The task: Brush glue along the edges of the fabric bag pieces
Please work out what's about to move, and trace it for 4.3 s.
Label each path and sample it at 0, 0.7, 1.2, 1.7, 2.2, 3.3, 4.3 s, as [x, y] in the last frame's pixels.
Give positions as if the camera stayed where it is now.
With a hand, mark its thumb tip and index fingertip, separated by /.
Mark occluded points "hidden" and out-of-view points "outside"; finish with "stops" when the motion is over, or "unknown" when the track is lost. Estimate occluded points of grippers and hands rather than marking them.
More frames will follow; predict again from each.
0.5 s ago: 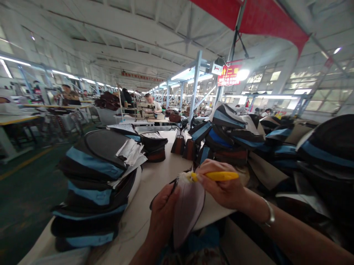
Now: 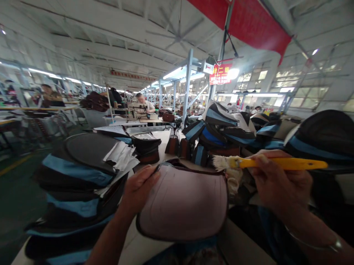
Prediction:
yellow-handled glue brush: [265, 163] [244, 187] [209, 187] [220, 196] [205, 190] [220, 183] [191, 168]
left hand: [159, 174]/[160, 175] [194, 247]/[182, 212] [190, 212]/[195, 211] [189, 210]/[194, 206] [201, 214]/[199, 212] [156, 208]/[152, 209] [176, 199]/[178, 194]
right hand: [256, 159]/[256, 162] [241, 180]/[244, 184] [206, 181]/[209, 187] [210, 200]/[210, 201] [202, 189]/[208, 193] [217, 176]/[217, 177] [185, 166]/[188, 171]

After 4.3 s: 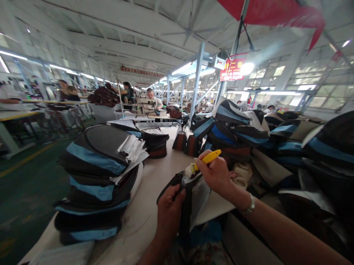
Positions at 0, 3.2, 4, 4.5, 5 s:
yellow-handled glue brush: [202, 162] hidden hidden [250, 183] [247, 180]
black bag piece with brown stripe: [189, 200] [188, 121] stops
black bag piece with royal blue stripe: [155, 138] hidden [195, 184] [201, 182] [205, 182]

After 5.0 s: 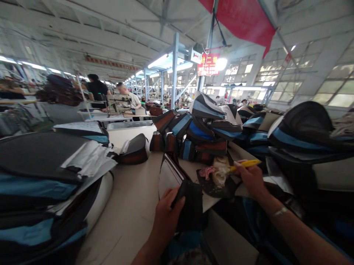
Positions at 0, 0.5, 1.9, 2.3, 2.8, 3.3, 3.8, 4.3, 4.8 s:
yellow-handled glue brush: [224, 179] [214, 182] [202, 177] [216, 161] [215, 196] [192, 186] [180, 192] [264, 163] [248, 190]
black bag piece with royal blue stripe: [180, 191] [182, 195] [180, 197] [172, 200] [165, 201] [168, 230] [164, 234] [160, 207] [151, 216]
left hand: [183, 198]/[186, 189] [189, 199]/[192, 189] [191, 206]/[196, 197] [162, 205]/[161, 199] [167, 236]/[157, 219] [164, 206]/[165, 200] [158, 207]/[159, 210] [139, 176]/[141, 176] [131, 228]/[137, 201]

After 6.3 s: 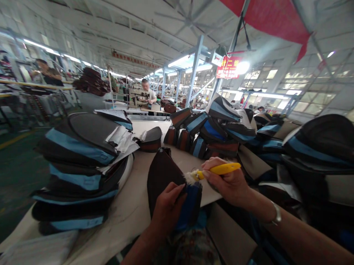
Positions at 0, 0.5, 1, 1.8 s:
yellow-handled glue brush: [213, 172] [203, 175] [203, 168] [218, 172]
left hand: [186, 194]/[189, 193] [187, 198]/[190, 194] [189, 201]/[193, 197] [149, 195]/[147, 194]
right hand: [204, 174]/[204, 177] [196, 175]/[200, 179] [196, 171]/[200, 175] [216, 169]/[216, 170]

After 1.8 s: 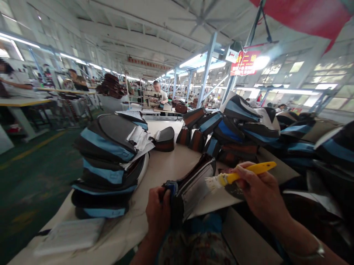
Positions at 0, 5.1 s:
black bag piece with royal blue stripe: [191, 188] [262, 101]
black bag piece with light blue stripe: [111, 140] [121, 138]
left hand: [167, 192]/[164, 190] [118, 145]/[118, 147]

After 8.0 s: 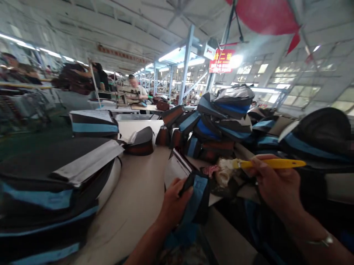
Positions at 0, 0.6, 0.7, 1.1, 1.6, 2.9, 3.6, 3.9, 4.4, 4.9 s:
yellow-handled glue brush: [261, 164] [247, 177] [234, 177] [244, 180] [224, 178] [221, 179] [193, 178] [213, 162] [245, 176] [215, 186]
black bag piece with light blue stripe: [187, 188] [190, 186] [190, 185] [188, 184] [188, 183] [169, 181] [169, 204] [168, 197] [166, 191] [164, 193]
left hand: [191, 189]/[195, 184] [195, 185]/[199, 185] [197, 185]/[200, 183] [193, 187]/[195, 181] [196, 198]/[201, 187] [170, 199]/[170, 189] [164, 183]/[165, 189] [161, 182]/[165, 183] [140, 175]/[143, 169] [181, 203]/[182, 198]
right hand: [254, 159]/[253, 160] [232, 177]/[231, 177] [228, 178]/[226, 175] [234, 182]/[232, 180] [219, 179]/[221, 181] [217, 175]/[219, 175] [183, 173]/[180, 172] [202, 160]/[201, 159] [240, 172]/[241, 172] [207, 183]/[207, 184]

